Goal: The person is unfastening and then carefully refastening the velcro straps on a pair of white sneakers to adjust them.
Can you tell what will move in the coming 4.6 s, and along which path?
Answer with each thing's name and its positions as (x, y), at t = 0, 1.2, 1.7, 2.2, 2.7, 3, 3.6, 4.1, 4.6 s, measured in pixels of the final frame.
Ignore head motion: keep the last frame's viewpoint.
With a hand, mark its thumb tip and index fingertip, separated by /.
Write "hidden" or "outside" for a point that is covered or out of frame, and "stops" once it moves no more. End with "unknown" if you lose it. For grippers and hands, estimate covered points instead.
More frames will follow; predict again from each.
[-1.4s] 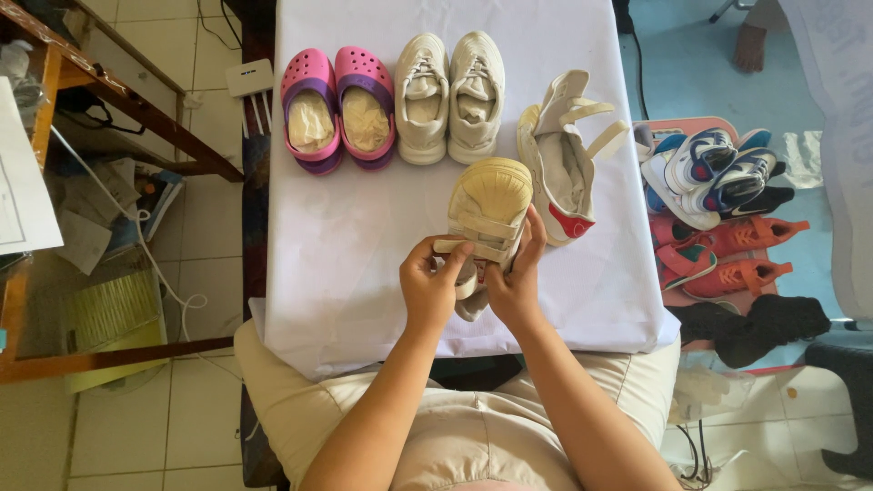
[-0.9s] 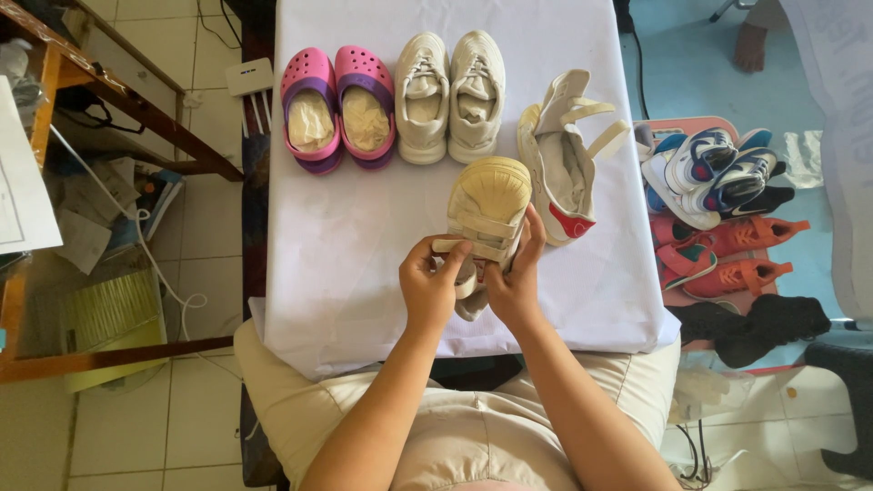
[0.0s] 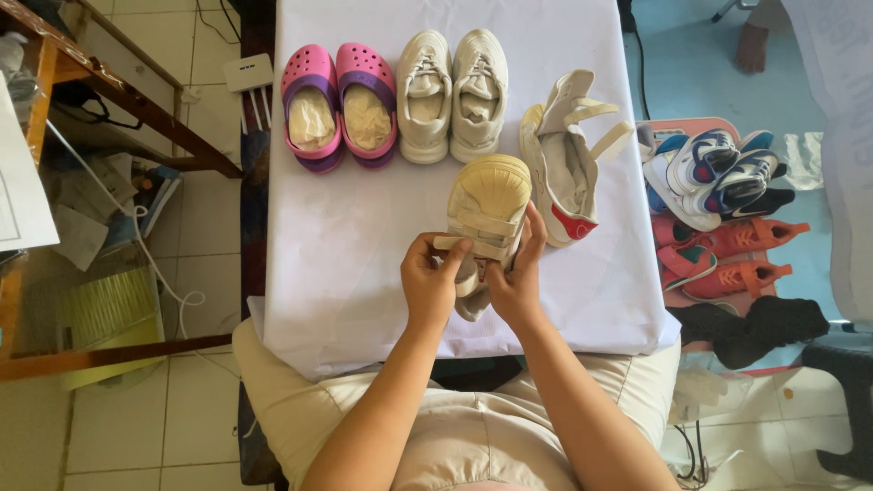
left hand: (471, 243)/(456, 244) (490, 254)/(478, 238) (492, 265)/(467, 243) (495, 270)/(478, 258) (488, 259)/(470, 259) (488, 263)/(475, 249) (470, 258)/(428, 228) (463, 253)/(453, 244) (453, 244)/(442, 240)
right hand: (491, 267)/(530, 205) (481, 264)/(525, 212) (470, 269)/(522, 211) (483, 276)/(524, 220) (474, 266)/(515, 223) (476, 265)/(522, 217) stops

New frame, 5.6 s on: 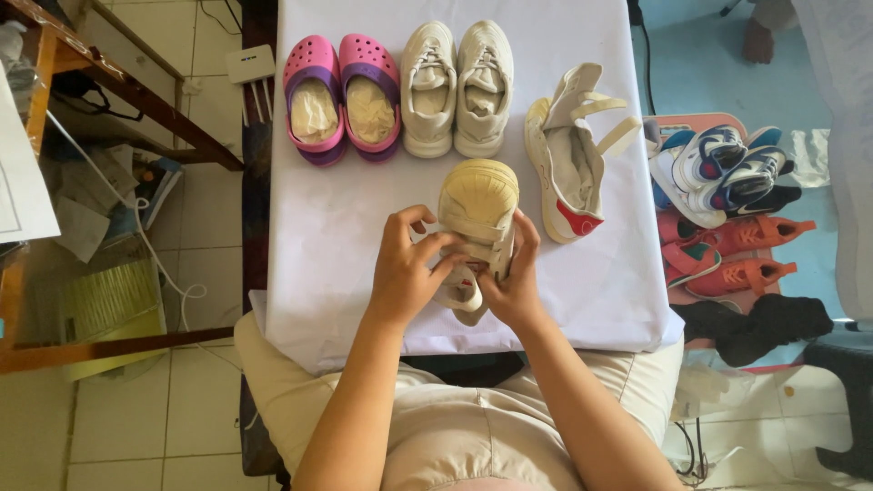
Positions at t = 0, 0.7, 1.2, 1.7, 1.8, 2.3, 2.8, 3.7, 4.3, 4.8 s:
white velcro sneaker with yellowed toe and red heel: (476, 236) (479, 234) (477, 238) (476, 238) (476, 238) (474, 242) (475, 245) (483, 241) (501, 251) (484, 258)
left hand: (462, 253)/(453, 242) (483, 254)/(477, 245) (487, 257)/(472, 252) (479, 258)/(466, 249) (474, 255)/(458, 241) (458, 244)/(421, 233) (473, 272)/(438, 200) (456, 246)/(441, 210) (477, 306)/(468, 276) (448, 276)/(441, 269)
right hand: (484, 268)/(517, 212) (485, 264)/(518, 207) (480, 264)/(517, 216) (476, 265)/(514, 214) (482, 268)/(517, 214) (483, 275)/(516, 217) (489, 275)/(522, 221) (489, 265)/(529, 209) (520, 262)/(547, 219) (505, 263)/(524, 223)

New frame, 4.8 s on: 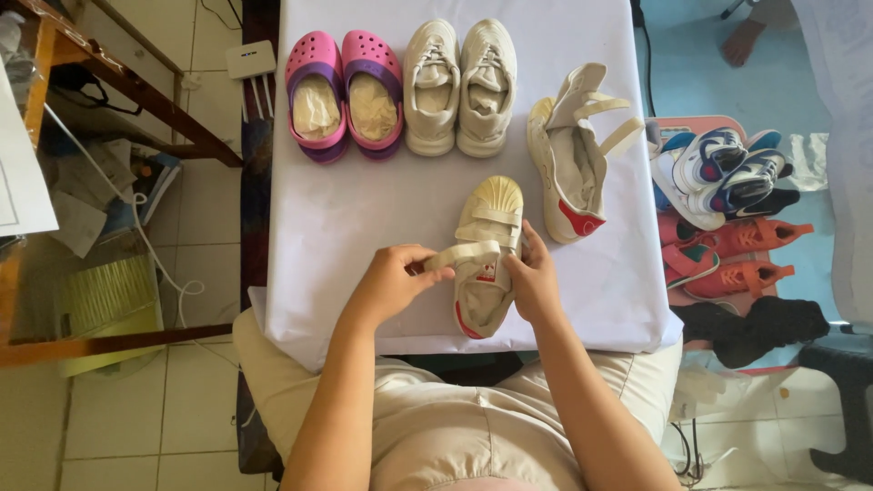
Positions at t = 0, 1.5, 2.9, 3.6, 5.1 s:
left hand: (451, 274)/(443, 266) (528, 262)/(529, 238) (491, 278)/(491, 266) stops
right hand: (506, 262)/(526, 222) (506, 268)/(522, 251) (507, 275)/(513, 272) (511, 273)/(513, 272) (516, 275)/(520, 277)

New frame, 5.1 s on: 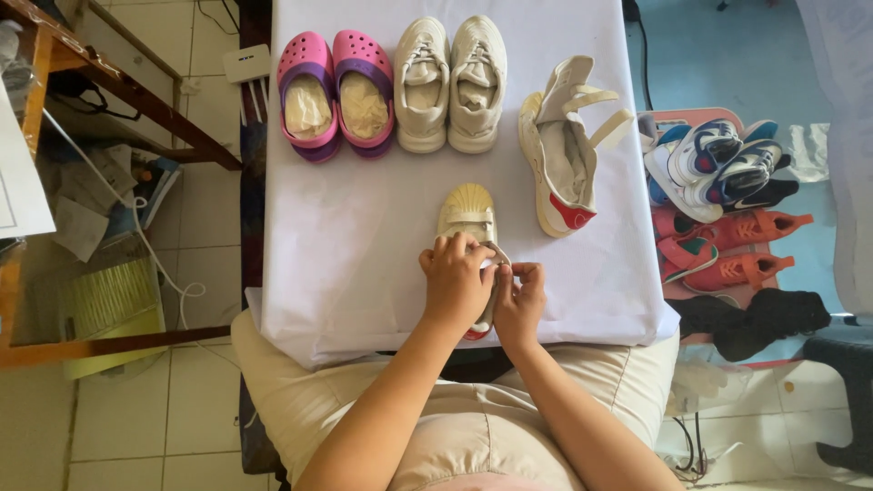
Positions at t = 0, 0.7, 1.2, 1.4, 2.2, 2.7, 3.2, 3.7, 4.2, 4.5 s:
left hand: (490, 268)/(490, 257) (487, 270)/(480, 258) (491, 266)/(484, 256) (491, 266)/(486, 256) (490, 271)/(478, 256) (486, 269)/(482, 256) (483, 270)/(484, 254) (484, 267)/(473, 237) (486, 268)/(466, 225) (486, 269)/(468, 226)
right hand: (510, 267)/(514, 270) (510, 267)/(513, 270) (509, 266)/(512, 269) (507, 267)/(511, 269) (505, 270)/(507, 270) (503, 267)/(507, 270) (514, 251)/(505, 256) (526, 252)/(519, 261) (531, 248)/(519, 257) (517, 249)/(515, 260)

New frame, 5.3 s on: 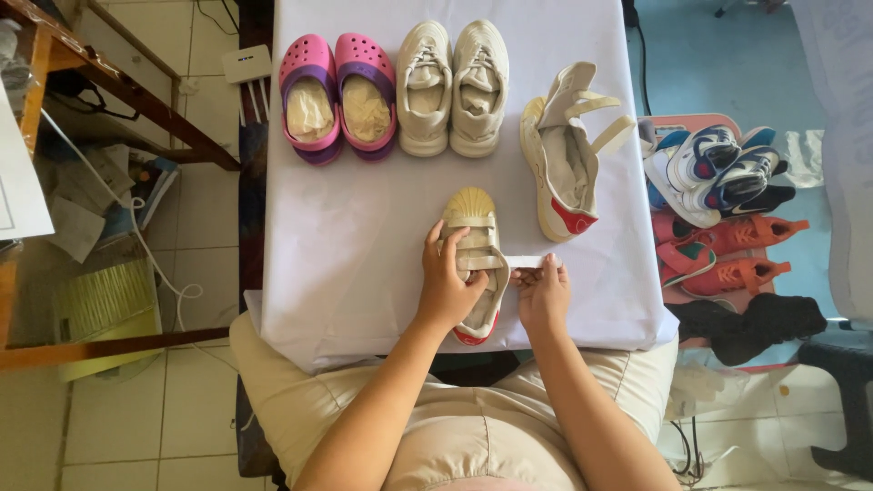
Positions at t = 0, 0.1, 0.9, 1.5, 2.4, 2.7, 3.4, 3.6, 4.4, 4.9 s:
white velcro sneaker with yellowed toe and red heel: (475, 265) (475, 264) (474, 262) (479, 235) (481, 238) (467, 234) (482, 238) (485, 238) (468, 233) (472, 232)
left hand: (481, 275)/(468, 233) (479, 276)/(470, 234) (492, 273)/(434, 234) (498, 261)/(433, 210) (492, 257)/(437, 216) (486, 255)/(425, 217) (489, 261)/(438, 220) (493, 262)/(442, 218) (485, 256)/(425, 216) (482, 258)/(429, 217)
right hand: (551, 255)/(546, 261) (554, 257)/(549, 264) (500, 267)/(511, 259) (509, 271)/(528, 272) (524, 270)/(531, 287) (503, 274)/(515, 272) (517, 257)/(522, 266) (523, 256)/(525, 266) (518, 262)/(525, 278) (525, 261)/(528, 275)

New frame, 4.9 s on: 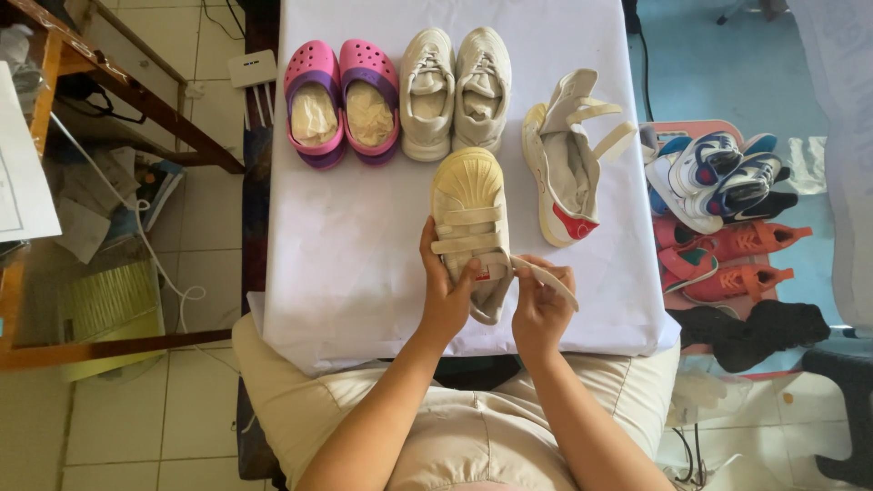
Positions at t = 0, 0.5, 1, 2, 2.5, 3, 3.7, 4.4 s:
white velcro sneaker with yellowed toe and red heel: (472, 236) (474, 236) (479, 233) (488, 262) (488, 263) (488, 262) (492, 231) (490, 233)
left hand: (482, 262)/(429, 220) (473, 260)/(429, 219) (465, 268)/(435, 221) (485, 261)/(447, 231) (524, 269)/(499, 253) (493, 244)/(487, 246) (485, 276)/(477, 280) (472, 274)/(464, 281)
right hand: (524, 264)/(527, 279) (522, 267)/(528, 282) (503, 271)/(516, 279) (528, 265)/(535, 273) (516, 267)/(518, 274) (499, 273)/(517, 250) (510, 284)/(523, 255) (520, 276)/(523, 266)

